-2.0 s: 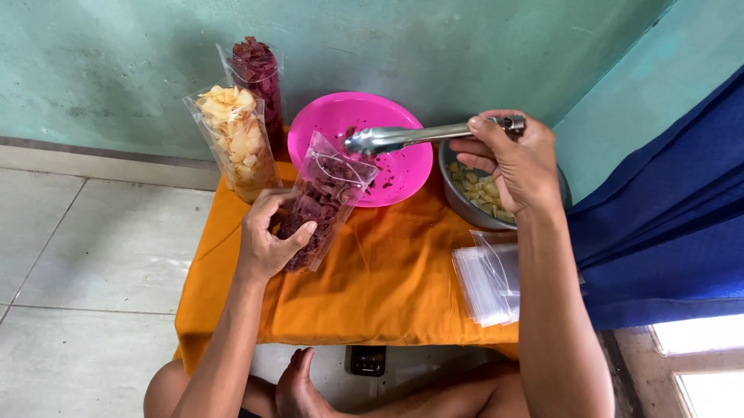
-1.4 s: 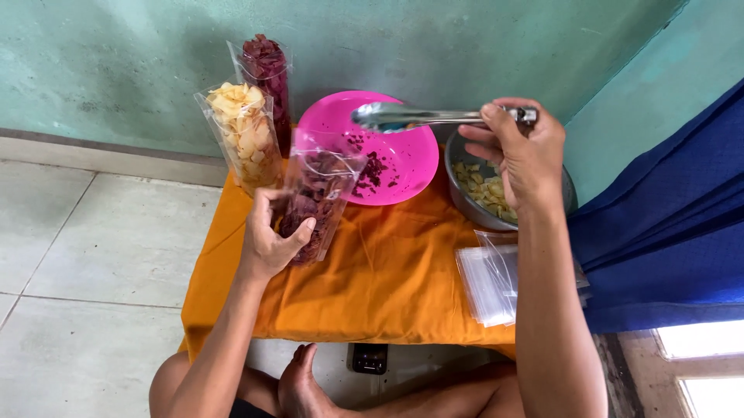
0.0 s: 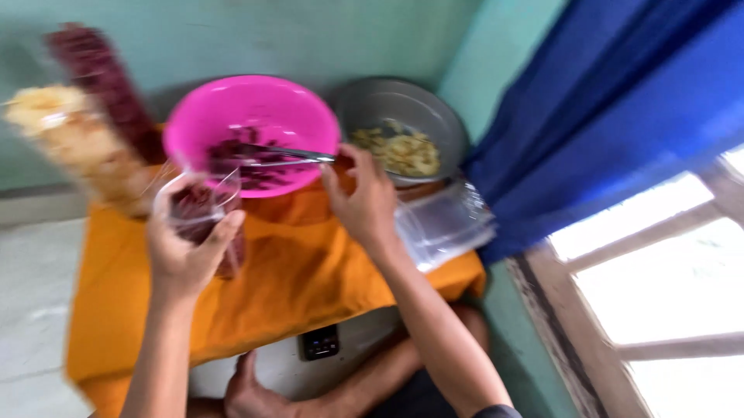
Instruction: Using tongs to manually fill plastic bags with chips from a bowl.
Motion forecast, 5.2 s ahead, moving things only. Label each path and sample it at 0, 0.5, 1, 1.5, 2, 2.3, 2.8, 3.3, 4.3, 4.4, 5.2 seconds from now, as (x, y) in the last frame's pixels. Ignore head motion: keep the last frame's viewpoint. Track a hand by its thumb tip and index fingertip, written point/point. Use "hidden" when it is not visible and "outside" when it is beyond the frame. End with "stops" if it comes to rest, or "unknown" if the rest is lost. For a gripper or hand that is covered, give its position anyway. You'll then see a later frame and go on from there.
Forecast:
clear bag partly filled with purple chips: (207, 221) (263, 216) (339, 211) (326, 203) (316, 201) (297, 202) (295, 200) (295, 201) (246, 192) (248, 193) (243, 205)
left hand: (248, 220)/(202, 181) (287, 213)/(258, 190) (352, 239)/(315, 184) (297, 226)/(264, 170) (323, 238)/(272, 153) (315, 223)/(281, 164) (315, 222)/(278, 153) (304, 234)/(276, 167) (282, 211)/(233, 156) (286, 229)/(234, 170) (287, 244)/(236, 198)
right hand: (323, 171)/(343, 146) (308, 263)/(310, 204) (335, 262)/(349, 204) (319, 248)/(334, 200) (306, 252)/(323, 227) (300, 258)/(317, 192) (298, 264)/(315, 205) (300, 267)/(317, 205) (300, 265)/(316, 204) (301, 264)/(317, 204) (294, 225)/(296, 185)

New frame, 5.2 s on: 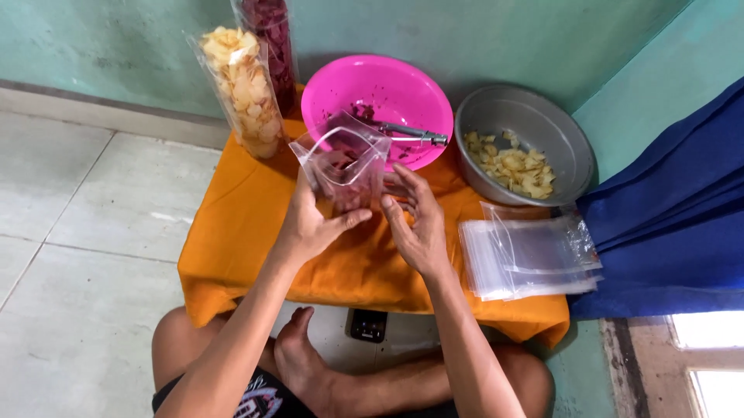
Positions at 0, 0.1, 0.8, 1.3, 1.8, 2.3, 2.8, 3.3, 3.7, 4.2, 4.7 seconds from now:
clear bag partly filled with purple chips: (346, 168) (358, 172) (296, 153) (308, 161) (307, 159) (325, 166) (323, 171) (323, 169) (319, 168) (296, 167) (297, 148)
left hand: (377, 216)/(341, 160) (372, 226)/(351, 179) (318, 194)/(280, 145) (330, 210)/(303, 169) (335, 199)/(292, 153) (336, 204)/(290, 153) (355, 214)/(304, 156) (353, 215)/(298, 155) (344, 207)/(309, 165) (332, 200)/(291, 167) (324, 191)/(288, 153)
right hand: (387, 200)/(397, 161) (378, 198)/(386, 167) (395, 181)/(399, 159) (347, 192)/(346, 167) (348, 192)/(349, 166) (359, 193)/(367, 169) (364, 190)/(364, 169) (365, 189)/(371, 161) (361, 188)/(368, 158) (374, 187)/(387, 155) (402, 170)/(404, 153)

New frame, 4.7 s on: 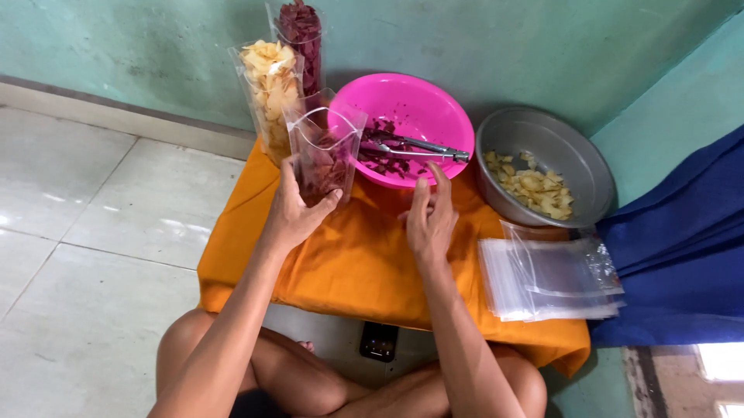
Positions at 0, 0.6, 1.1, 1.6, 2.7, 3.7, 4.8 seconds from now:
metal tongs: (414, 147) (414, 147) (414, 147) (414, 147) (391, 230) (385, 213) (415, 206)
clear bag partly filled with purple chips: (325, 153) (317, 155) (339, 135) (370, 109) stops
pink plastic bowl: (401, 130) (414, 97) (471, 121) (500, 175) (382, 215) (364, 208) (357, 207)
left hand: (346, 198)/(314, 158) (341, 206)/(282, 156) (353, 179)/(317, 145) (371, 149)/(330, 112) (305, 241)/(321, 218) (294, 229)/(309, 195) (293, 241)/(295, 202)
right hand: (425, 182)/(427, 166) (435, 164)/(429, 173) (487, 196)/(480, 207) (536, 241)/(527, 257) (408, 249)/(405, 228) (397, 233)/(395, 209) (434, 231)/(429, 211)

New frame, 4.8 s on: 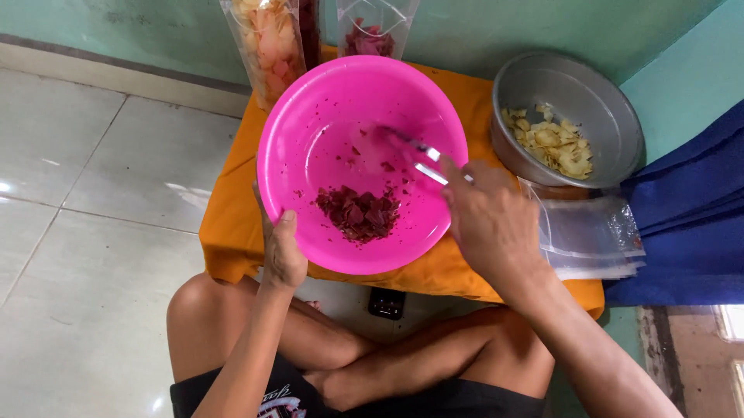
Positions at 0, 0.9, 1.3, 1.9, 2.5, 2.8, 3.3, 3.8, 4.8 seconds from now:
metal tongs: (428, 160) (389, 202) (418, 124) (455, 178) (394, 155) (430, 138) (445, 159) (432, 168) (481, 176)
pink plastic bowl: (363, 165) (372, 164) (380, 178) (366, 167) (383, 177) (383, 182) (440, 172) (476, 99) (457, 118)
left hand: (294, 204)/(294, 161) (294, 198)/(297, 155) (295, 198)/(309, 152) (285, 200)/(289, 145) (303, 203)/(310, 150) (299, 187)/(315, 141) (345, 163)/(370, 136) (390, 141)/(393, 103) (379, 159)/(374, 130)
right hand: (449, 188)/(443, 166) (421, 212)/(405, 197) (460, 127)/(429, 104) (491, 207)/(479, 173) (426, 173)/(411, 156) (470, 145)/(448, 130) (477, 186)/(467, 156) (442, 198)/(449, 168) (471, 207)/(499, 188)

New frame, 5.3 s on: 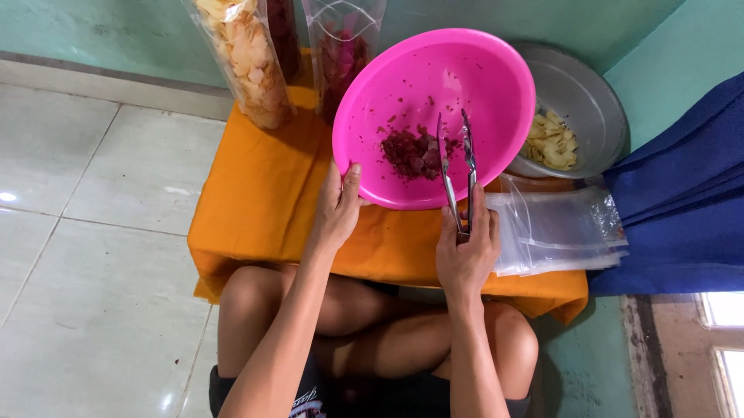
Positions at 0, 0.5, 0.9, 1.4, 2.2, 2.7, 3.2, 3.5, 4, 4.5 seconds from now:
metal tongs: (458, 176) (457, 196) (398, 175) (470, 167) (452, 178) (458, 241) (461, 178) (443, 176) (483, 143) (478, 188)
pink plastic bowl: (434, 118) (441, 105) (431, 102) (433, 101) (419, 99) (426, 110) (423, 110) (425, 113) (422, 118) (424, 128)
left hand: (358, 162)/(363, 141) (361, 154)/(356, 129) (355, 165)/(355, 152) (353, 142)/(365, 134) (348, 139)/(360, 130) (352, 148)/(362, 138) (349, 146)/(359, 137) (349, 153)/(361, 143) (342, 144)/(355, 139) (337, 134)/(336, 134)
right hand: (449, 207)/(477, 187) (451, 222)/(473, 186) (399, 215)/(411, 179) (486, 205)/(491, 165) (418, 226)/(429, 237) (446, 181)/(446, 179) (447, 181)/(451, 164) (409, 173)/(410, 140) (510, 169)/(510, 149) (503, 198)/(503, 198)

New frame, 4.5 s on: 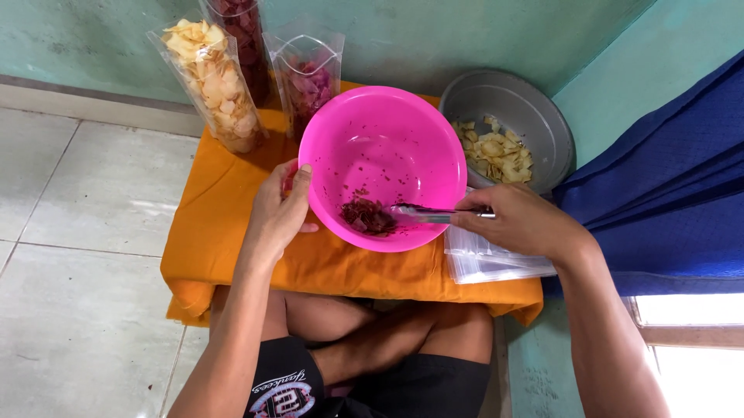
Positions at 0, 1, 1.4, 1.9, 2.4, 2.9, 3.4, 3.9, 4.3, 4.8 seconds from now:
metal tongs: (436, 215) (366, 56) (426, 91) (424, 213) (419, 180) (368, 50) (432, 164) (428, 215) (427, 195) (370, 38)
left hand: (306, 167)/(306, 164) (313, 86)/(260, 39) (311, 130)/(254, 91) (309, 176)/(322, 167) (305, 165)/(273, 136) (257, 7)/outside (312, 171)/(281, 147) (319, 187)/(319, 157) (314, 183)/(305, 150) (264, 40)/outside
right hand: (456, 225)/(458, 222) (392, 80)/(399, 54) (458, 124)/(463, 97) (442, 223)/(442, 216) (447, 191)/(443, 181) (399, 74)/(407, 47) (461, 177)/(459, 167) (447, 220)/(447, 219) (453, 199)/(450, 196) (404, 58)/(407, 51)

